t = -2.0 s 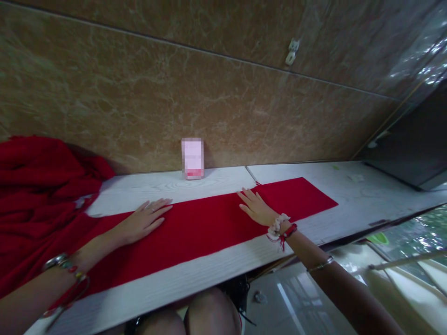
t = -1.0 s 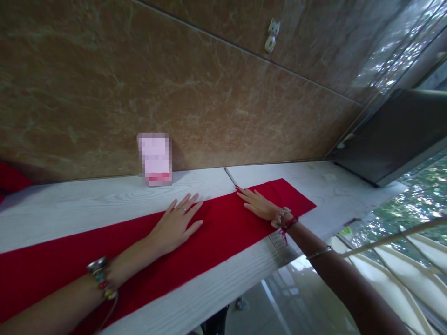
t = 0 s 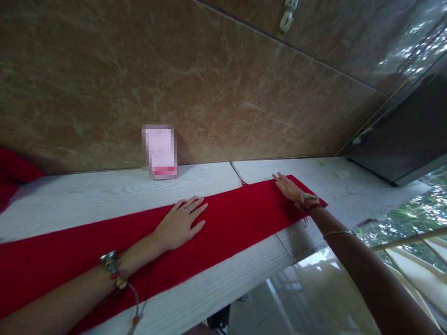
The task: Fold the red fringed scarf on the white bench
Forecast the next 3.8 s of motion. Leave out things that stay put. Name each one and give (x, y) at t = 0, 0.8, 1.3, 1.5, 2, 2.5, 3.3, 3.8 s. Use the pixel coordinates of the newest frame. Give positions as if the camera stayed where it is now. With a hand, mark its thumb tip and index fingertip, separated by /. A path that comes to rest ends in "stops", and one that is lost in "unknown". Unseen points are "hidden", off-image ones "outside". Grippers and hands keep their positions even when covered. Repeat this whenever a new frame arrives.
red fringed scarf: (196, 237) (196, 237) (155, 252) (155, 251) (135, 261) (126, 262) (146, 247) (190, 231)
left hand: (204, 221)/(208, 206) (177, 210)/(180, 202) (180, 206)/(182, 207) (178, 206)/(179, 207) (164, 211)/(169, 209) (165, 207)/(171, 203) (190, 180)/(194, 176) (255, 185)/(262, 183)
right hand: (270, 185)/(266, 177) (213, 260)/(200, 246) (192, 269)/(184, 265) (187, 262)/(181, 257) (164, 272)/(165, 274) (157, 280)/(160, 280) (207, 255)/(199, 249) (290, 217)/(277, 207)

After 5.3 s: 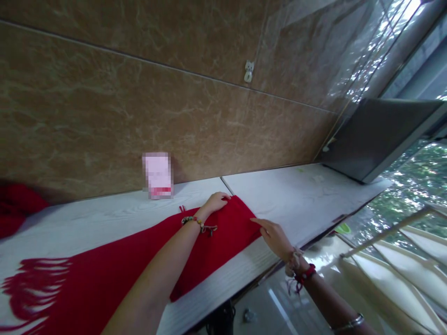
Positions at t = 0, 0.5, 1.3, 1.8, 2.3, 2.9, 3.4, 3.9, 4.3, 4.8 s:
red fringed scarf: (157, 251) (161, 248) (157, 247) (157, 251) (161, 226) (173, 220) (169, 221) (169, 220) (172, 221) (173, 223)
left hand: (225, 203)/(232, 201) (231, 200)/(239, 198) (222, 224)/(218, 209) (217, 243)/(213, 221) (205, 221)/(207, 207) (178, 252)/(189, 227) (162, 247)/(181, 226) (164, 238)/(175, 235) (174, 243)/(176, 239) (179, 239)/(180, 218)
right hand: (262, 228)/(247, 220) (266, 231)/(252, 220) (237, 200)/(232, 193) (228, 215)/(224, 204) (223, 200)/(221, 192) (203, 217)/(198, 207) (202, 232)/(188, 229) (201, 229)/(192, 231) (199, 234)/(193, 235) (194, 227)/(190, 212)

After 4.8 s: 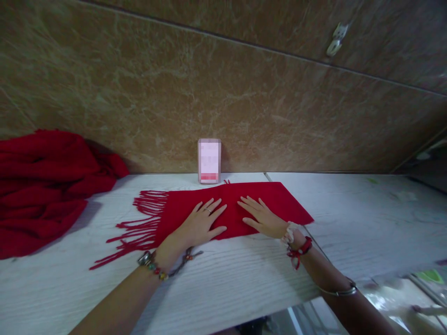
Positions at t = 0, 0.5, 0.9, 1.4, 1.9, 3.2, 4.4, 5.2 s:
red fringed scarf: (223, 211) (221, 211) (221, 211) (221, 211) (221, 211) (221, 211) (227, 211) (253, 209)
left hand: (225, 227)/(226, 207) (224, 225)/(220, 203) (222, 216)/(218, 200) unknown
right hand: (241, 220)/(236, 204) (246, 204)/(241, 194) (259, 192)/(256, 183) (260, 193)/(257, 186) (238, 201)/(236, 188) (260, 192)/(256, 185) (172, 235)/(167, 232) (228, 206)/(218, 198)

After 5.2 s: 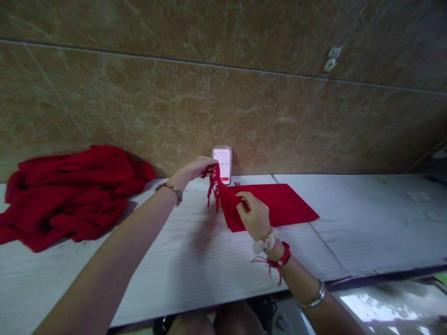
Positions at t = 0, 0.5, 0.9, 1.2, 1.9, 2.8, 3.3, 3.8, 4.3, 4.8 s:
red fringed scarf: (262, 204) (268, 206) (264, 206) (262, 207) (188, 221) (192, 219) stops
left hand: (220, 164)/(217, 169) (244, 189)/(244, 188) (247, 211)/(245, 199) (242, 214)/(243, 203) (160, 207)/(168, 203) (171, 199)/(175, 195) (171, 199)/(175, 195) (171, 199)/(174, 195) (186, 209)/(188, 198) (186, 210)/(187, 199)
right hand: (241, 202)/(233, 196) (275, 214)/(270, 202) (285, 216)/(276, 199) (272, 203)/(275, 195) (188, 212)/(200, 195) (192, 201)/(189, 200) (172, 226)/(167, 221) (195, 239)/(193, 240) (200, 199)/(198, 192) (213, 192)/(210, 193)

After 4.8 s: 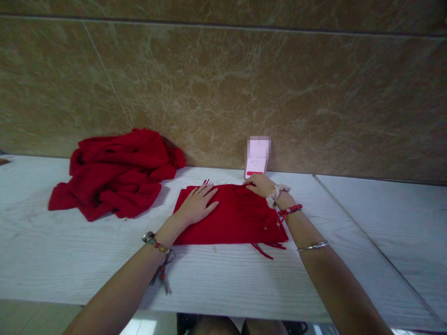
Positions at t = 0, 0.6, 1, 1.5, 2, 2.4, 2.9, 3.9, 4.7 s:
right hand: (246, 186)/(241, 187) (240, 182)/(234, 183) (262, 180)/(251, 179) (244, 188)/(240, 189) (233, 192)/(228, 187) (251, 183)/(247, 180) (279, 200)/(271, 197) (272, 201)/(264, 195) (250, 204)/(241, 195)

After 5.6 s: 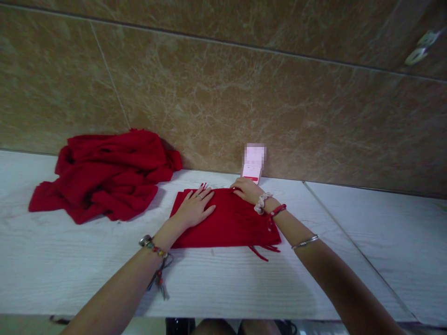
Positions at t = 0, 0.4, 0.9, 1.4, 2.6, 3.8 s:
right hand: (234, 192)/(229, 191) (242, 194)/(238, 194) (229, 199)/(219, 195) (245, 197)/(247, 198) (249, 230)/(250, 210) (259, 236)/(249, 232)

